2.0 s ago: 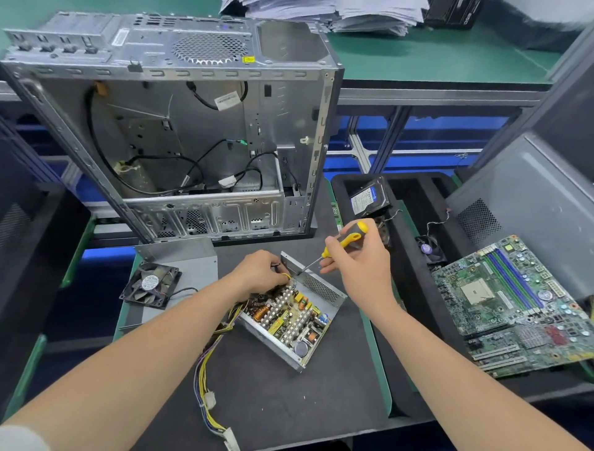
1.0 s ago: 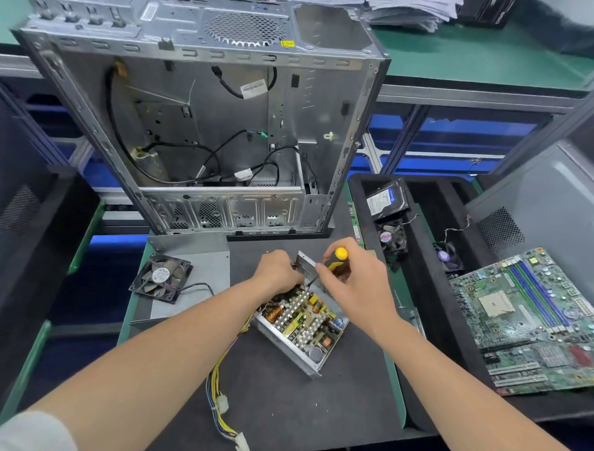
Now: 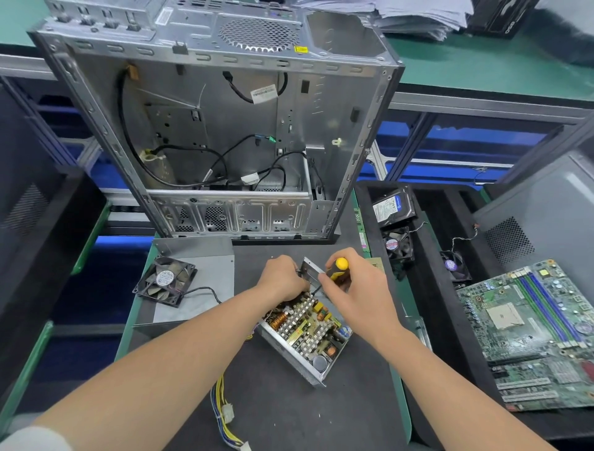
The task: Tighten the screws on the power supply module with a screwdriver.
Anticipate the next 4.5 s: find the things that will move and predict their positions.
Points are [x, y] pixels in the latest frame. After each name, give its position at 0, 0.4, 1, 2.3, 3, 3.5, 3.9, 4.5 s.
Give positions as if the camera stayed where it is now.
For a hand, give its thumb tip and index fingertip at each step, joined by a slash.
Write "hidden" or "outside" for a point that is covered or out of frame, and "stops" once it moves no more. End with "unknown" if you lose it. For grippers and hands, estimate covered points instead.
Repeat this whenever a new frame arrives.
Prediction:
yellow and grey screwdriver: [334, 276] [330, 277] [322, 269] [317, 274] [319, 287] [322, 282] stops
right hand: [322, 277]/[330, 271] [319, 279]/[326, 273] [315, 266]/[313, 262] [317, 267]/[328, 257] [317, 268]/[328, 261] [310, 257]/[333, 257] [309, 263]/[329, 257] [315, 267]/[336, 262]

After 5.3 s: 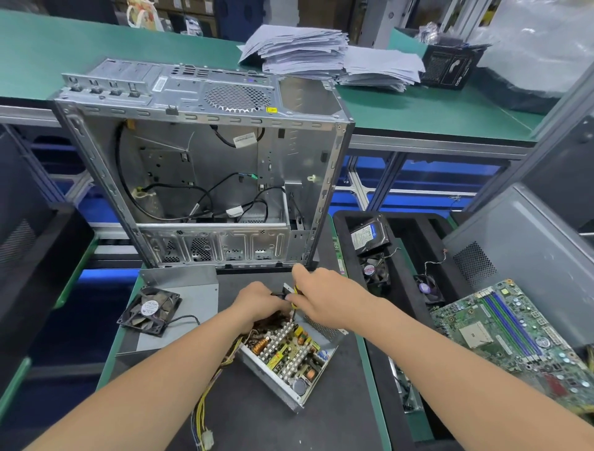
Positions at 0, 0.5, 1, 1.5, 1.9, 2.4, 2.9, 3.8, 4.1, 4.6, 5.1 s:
yellow and grey screwdriver: [294, 301] [296, 302] [333, 293] [334, 309] [330, 303] [329, 309] [334, 303] [350, 279] [357, 281] [343, 274] [351, 285]
open metal power supply module: [292, 351] [288, 354] [290, 353] [296, 353] [301, 354] [308, 361] [322, 369] [357, 357] [333, 352] [317, 338] [317, 343]
left hand: [292, 311]/[274, 311] [290, 312]/[277, 312] [288, 315]/[280, 303] [290, 314]/[284, 307] [288, 309]/[283, 304] [294, 314]/[287, 310] [313, 303]/[300, 312] [268, 286]/[259, 294] [277, 302]/[282, 306] [302, 279]/[312, 286] [309, 298]/[311, 302]
right hand: [290, 293]/[306, 288] [287, 286]/[305, 285] [325, 263]/[344, 278] [321, 320]/[327, 316] [321, 320]/[332, 314] [326, 335]/[337, 325] [341, 316]/[333, 321] [331, 288]/[341, 300] [335, 289]/[340, 301] [322, 279]/[330, 292] [320, 288]/[335, 292]

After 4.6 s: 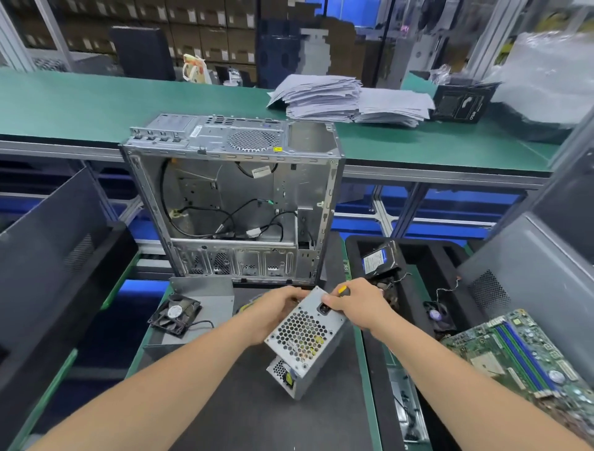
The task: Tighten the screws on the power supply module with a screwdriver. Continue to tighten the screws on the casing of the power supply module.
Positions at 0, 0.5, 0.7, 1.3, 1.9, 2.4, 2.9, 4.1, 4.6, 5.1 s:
yellow and grey screwdriver: [344, 292] [352, 302] [374, 335] [382, 334] [426, 327] [377, 339] [352, 334] [352, 328] stops
left hand: [304, 293]/[315, 301] [309, 310]/[309, 313] [311, 309]/[315, 316] [316, 282]/[316, 292] [396, 328]/[399, 333] [368, 290]/[370, 293] [338, 281]/[341, 284] [386, 364]/[383, 353] stops
right hand: [322, 294]/[329, 306] [320, 302]/[334, 307] [325, 311]/[334, 318] [338, 304]/[341, 314] [418, 302]/[424, 327] [369, 339]/[378, 334] [344, 337]/[356, 333] [403, 410]/[398, 412] [401, 416]/[395, 410] [408, 414]/[401, 408]

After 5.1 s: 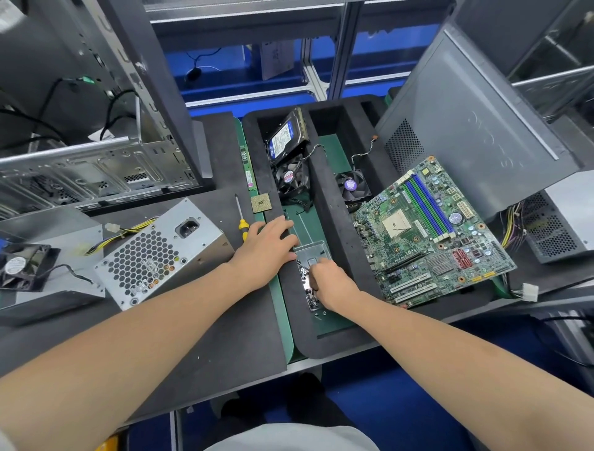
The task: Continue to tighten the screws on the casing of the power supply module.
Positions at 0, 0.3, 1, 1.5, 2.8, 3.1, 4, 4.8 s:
yellow and grey screwdriver: [243, 223] [243, 223] [243, 223] [243, 228] [200, 123] [195, 123] [180, 115] [185, 116]
small screw: hidden hidden [274, 167] hidden [167, 159] [166, 163] [167, 162] [171, 162]
left hand: [293, 251]/[292, 242] [295, 251]/[295, 241] [271, 170]/[278, 173] [200, 185]/[206, 183] [159, 166]/[170, 162] [160, 170]/[169, 168] stops
right hand: [326, 286]/[320, 282] [315, 267]/[315, 273] [277, 179]/[274, 176] [240, 252]/[254, 240] [213, 73]/[216, 99] [199, 76]/[210, 98] [171, 78]/[187, 88] [179, 78]/[191, 87]

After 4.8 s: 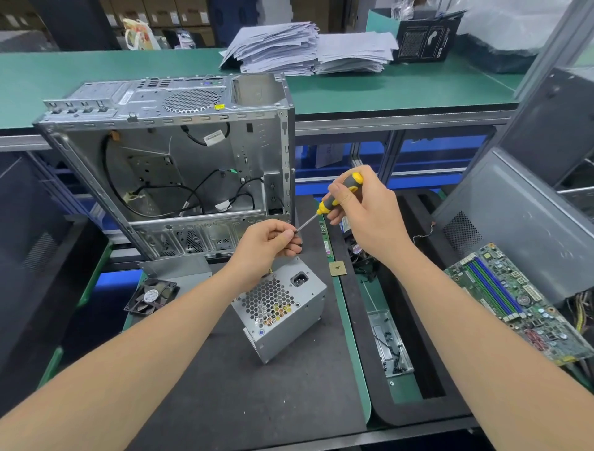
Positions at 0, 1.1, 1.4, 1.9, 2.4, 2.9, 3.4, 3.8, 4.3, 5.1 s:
yellow and grey screwdriver: [328, 204] [330, 202] [332, 201] [339, 208] [343, 211] [342, 213] [341, 213] [331, 220] [318, 231] [309, 229]
small screw: [296, 231] [295, 229] [296, 228] [307, 237] [311, 242] [310, 244] [310, 244] [305, 258] [304, 269] [303, 273]
left hand: [289, 233]/[295, 235] [292, 235]/[299, 234] [293, 231]/[301, 232] [306, 265]/[313, 264] [302, 277]/[310, 268] [295, 285]/[310, 270] [292, 285]/[310, 270] [293, 289]/[309, 269] [292, 289]/[305, 267] [303, 276]/[309, 266]
right hand: [335, 183]/[338, 188] [331, 194]/[337, 189] [335, 191]/[339, 189] [342, 195]/[346, 195] [345, 199]/[350, 199] [344, 201]/[347, 201] [343, 203]/[346, 202] [331, 210]/[333, 202] [313, 222]/[316, 211] [293, 235]/[303, 217]

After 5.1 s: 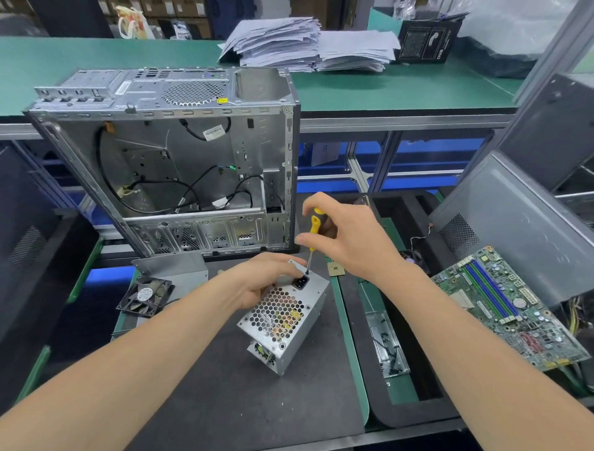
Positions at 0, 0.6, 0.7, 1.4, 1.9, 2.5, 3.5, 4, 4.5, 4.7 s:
yellow and grey screwdriver: [315, 230] [312, 234] [314, 236] [303, 235] [318, 239] [309, 238] [315, 237] [303, 242] [300, 240] [304, 233]
right hand: [296, 235]/[307, 217] [302, 228]/[300, 219] [297, 223]/[320, 219] [295, 238]/[290, 219] [310, 230]/[306, 224] [298, 228]/[290, 214] [294, 236]/[297, 221] [299, 245]/[292, 232] [297, 237]/[294, 231] [297, 229]/[305, 224]

